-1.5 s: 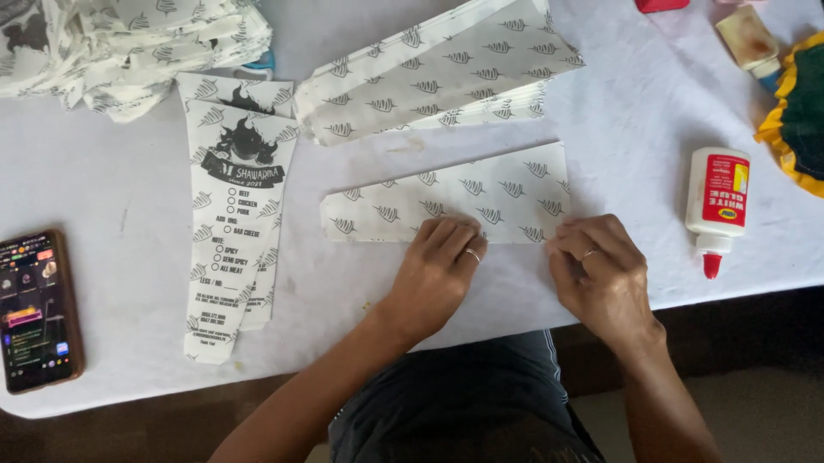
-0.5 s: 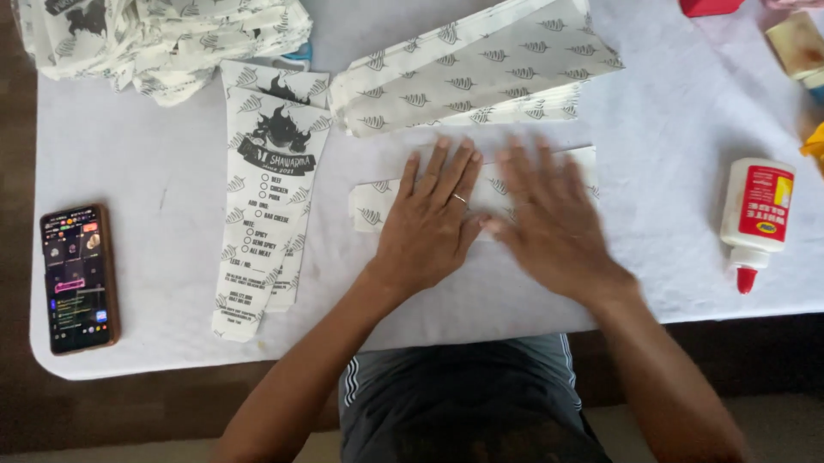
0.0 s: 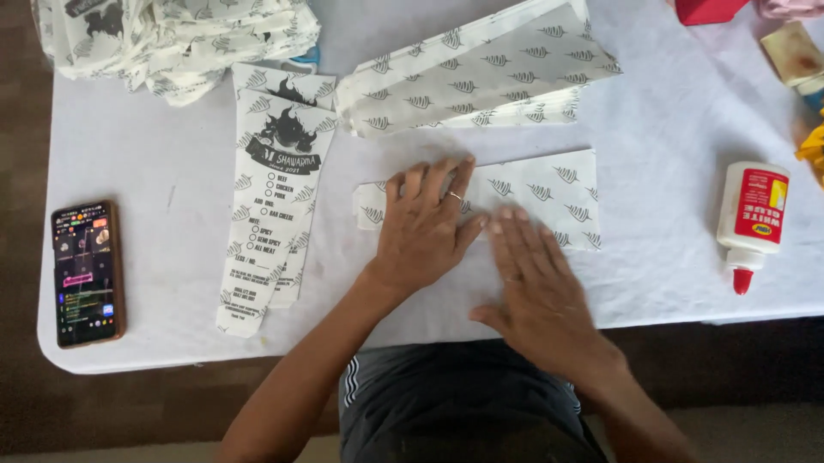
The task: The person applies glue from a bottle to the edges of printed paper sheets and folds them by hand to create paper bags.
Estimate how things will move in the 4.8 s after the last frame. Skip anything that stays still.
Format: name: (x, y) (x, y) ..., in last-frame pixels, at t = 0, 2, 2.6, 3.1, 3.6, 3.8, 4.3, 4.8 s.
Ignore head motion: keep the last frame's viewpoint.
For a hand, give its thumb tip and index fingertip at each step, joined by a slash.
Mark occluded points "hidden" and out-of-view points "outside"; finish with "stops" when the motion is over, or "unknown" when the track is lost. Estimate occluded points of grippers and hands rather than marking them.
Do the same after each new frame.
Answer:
white glue bottle with red cap: (753, 216) (753, 216) (753, 216) (753, 216) (756, 216) (758, 210) (781, 237) (709, 253)
tapered printed paper bag: (483, 203) (195, 222) (203, 219) (205, 216) (276, 164) (288, 181) (285, 187) (285, 187)
tapered printed paper bag: (483, 75) (479, 66) (497, 87) (503, 227) stops
left hand: (486, 213)/(469, 159) (330, 196)/(241, 173) (280, 195)/(186, 193) (249, 219)/(171, 236) (248, 183)/(226, 165) (267, 191)/(224, 160) (484, 261)/(478, 242) (477, 251)/(472, 245)
right hand: (470, 310)/(497, 223) (555, 84)/(540, 68) (540, 104)/(521, 100) (607, 239)/(611, 219) (739, 195)/(755, 208) (723, 216)/(756, 240) (774, 239)/(820, 205) (678, 258)/(698, 260)

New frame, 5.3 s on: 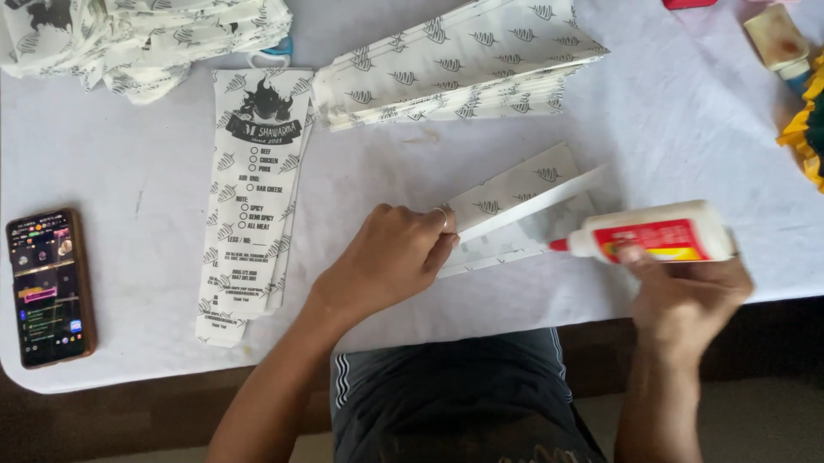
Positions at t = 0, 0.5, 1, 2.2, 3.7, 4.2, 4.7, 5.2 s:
white glue bottle with red cap: (646, 237) (712, 231) (567, 248) (722, 216) (716, 231) (712, 218) (762, 223) (691, 234)
tapered printed paper bag: (483, 221) (488, 221) (484, 219) (484, 226) (338, 202) (240, 213) stops
tapered printed paper bag: (461, 58) (461, 58) (461, 58) (461, 58) (518, 115) (513, 210) stops
left hand: (448, 235)/(441, 242) (446, 236)/(442, 239) (445, 221)/(434, 229) (482, 301)/(487, 256) (306, 257)/(305, 239) (323, 218)/(300, 207) (462, 250)/(459, 244) (456, 258)/(455, 252)
right hand: (623, 245)/(653, 237) (684, 233)/(712, 236) (549, 261)/(576, 250) (718, 227)/(764, 188) (546, 134)/(525, 117) (662, 220)/(696, 188) (750, 219)/(769, 212) (686, 247)/(718, 238)

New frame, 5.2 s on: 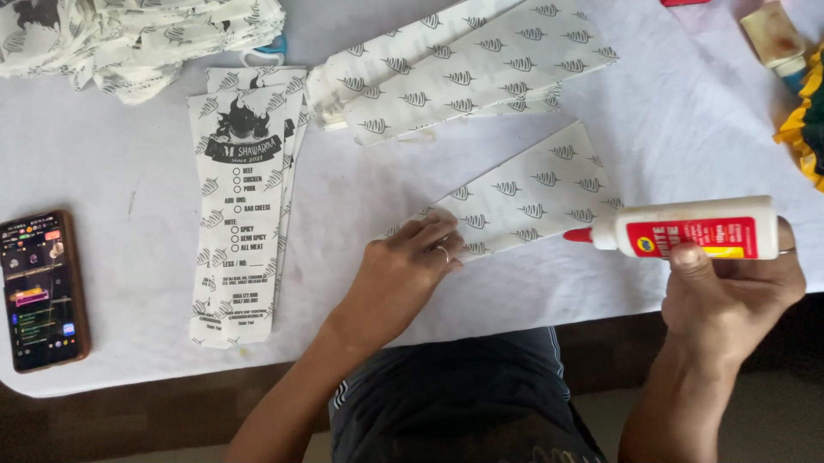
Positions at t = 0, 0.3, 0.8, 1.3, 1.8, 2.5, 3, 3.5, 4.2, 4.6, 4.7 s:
white glue bottle with red cap: (689, 230) (622, 234) (760, 214) (697, 211) (514, 247) (753, 214) (745, 227) stops
tapered printed paper bag: (505, 206) (501, 207) (507, 207) (508, 205) (501, 195) (507, 204) (505, 202) (509, 205) (220, 206) (221, 222) (221, 222)
tapered printed paper bag: (483, 75) (483, 75) (483, 75) (483, 75) (483, 75) (483, 75) (483, 75) (483, 75) (498, 225) (499, 221) (502, 217)
left hand: (453, 255)/(452, 249) (445, 238)/(438, 246) (436, 235)/(440, 231) (437, 231)/(438, 232) (431, 210)/(432, 221) (469, 290)/(472, 244) (468, 263)/(457, 251) (461, 251)/(433, 237) (267, 253)/(240, 218) (465, 279)/(451, 254) (464, 265)/(452, 265)
right hand: (684, 243)/(716, 233) (612, 246)/(652, 236) (755, 213)/(789, 197) (695, 215)/(726, 219) (515, 260)/(543, 242) (760, 204)/(763, 201) (493, 307)/(514, 226) (575, 147)/(593, 90) (530, 268)/(509, 242) (715, 220)/(768, 198) (710, 223)/(760, 210)

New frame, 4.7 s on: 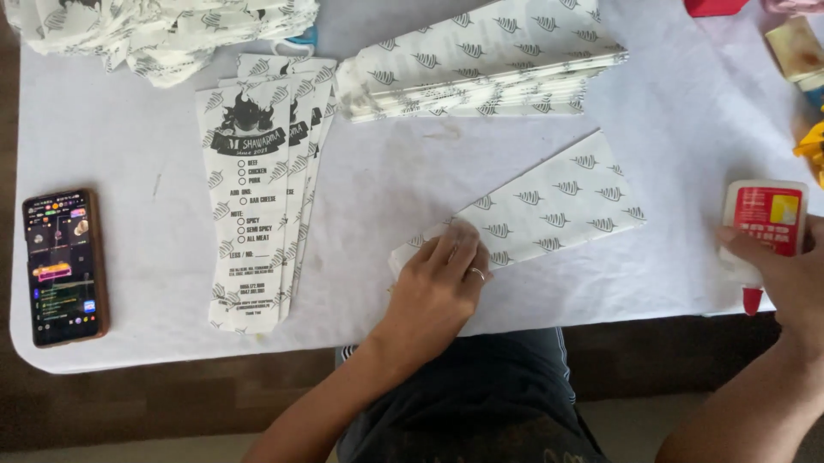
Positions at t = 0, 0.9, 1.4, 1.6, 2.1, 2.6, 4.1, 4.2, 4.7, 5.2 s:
white glue bottle with red cap: (762, 234) (631, 238) (786, 226) (749, 219) (580, 247) (539, 251) (780, 218) stops
left hand: (485, 260)/(473, 259) (464, 246)/(460, 255) (463, 241)/(462, 241) (463, 241)/(463, 240) (462, 225)/(458, 227) (470, 229)/(464, 227) (496, 282)/(502, 256) (492, 285)/(501, 256) (501, 284)/(495, 264) (500, 256)/(452, 210)
right hand: (724, 233)/(773, 222) (613, 254)/(655, 241) (769, 225)/(805, 215) (732, 229)/(773, 221) (569, 263)/(603, 243) (563, 254)/(591, 262) (541, 269)/(540, 243) (514, 289)/(517, 240) (606, 266)/(620, 222) (649, 183)/(669, 146)

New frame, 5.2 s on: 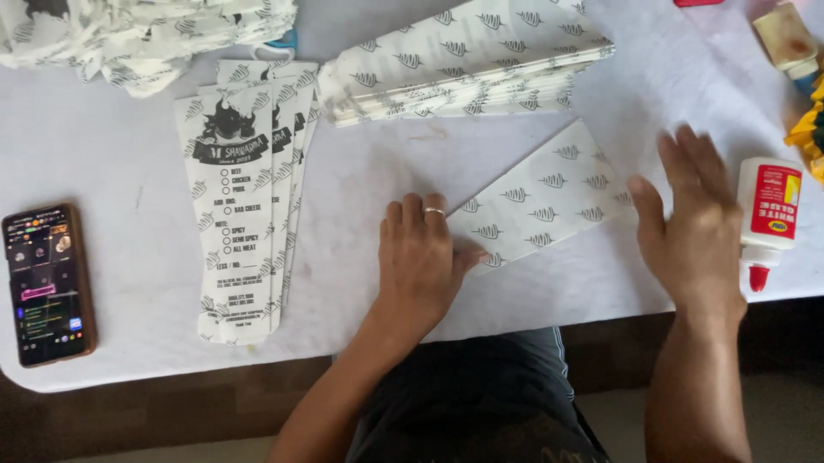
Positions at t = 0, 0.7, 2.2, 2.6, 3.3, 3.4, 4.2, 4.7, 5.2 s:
white glue bottle with red cap: (770, 212) (770, 212) (751, 233) (736, 232) (742, 238) (734, 239) (689, 231) (767, 231) (589, 235)
tapered printed paper bag: (521, 208) (198, 154) (230, 214) stops
tapered printed paper bag: (470, 45) (499, 92) (527, 194) (527, 202) (527, 204) (527, 205) (521, 202) (523, 205) (515, 197)
left hand: (489, 255)/(438, 212) (158, 240)/(174, 213) (426, 232)/(447, 242) (457, 238)/(444, 257) (462, 252)/(450, 243) (461, 247)/(452, 245) (446, 219)/(449, 219) (447, 219)/(450, 218) (444, 204)/(449, 211)
right hand: (636, 177)/(654, 140) (563, 116)/(531, 116) (744, 246)/(781, 202) (723, 247)/(762, 207) (735, 253)/(773, 206) (721, 254)/(756, 211) (661, 240)/(715, 228) (745, 233)/(780, 225) (576, 247)/(610, 233)

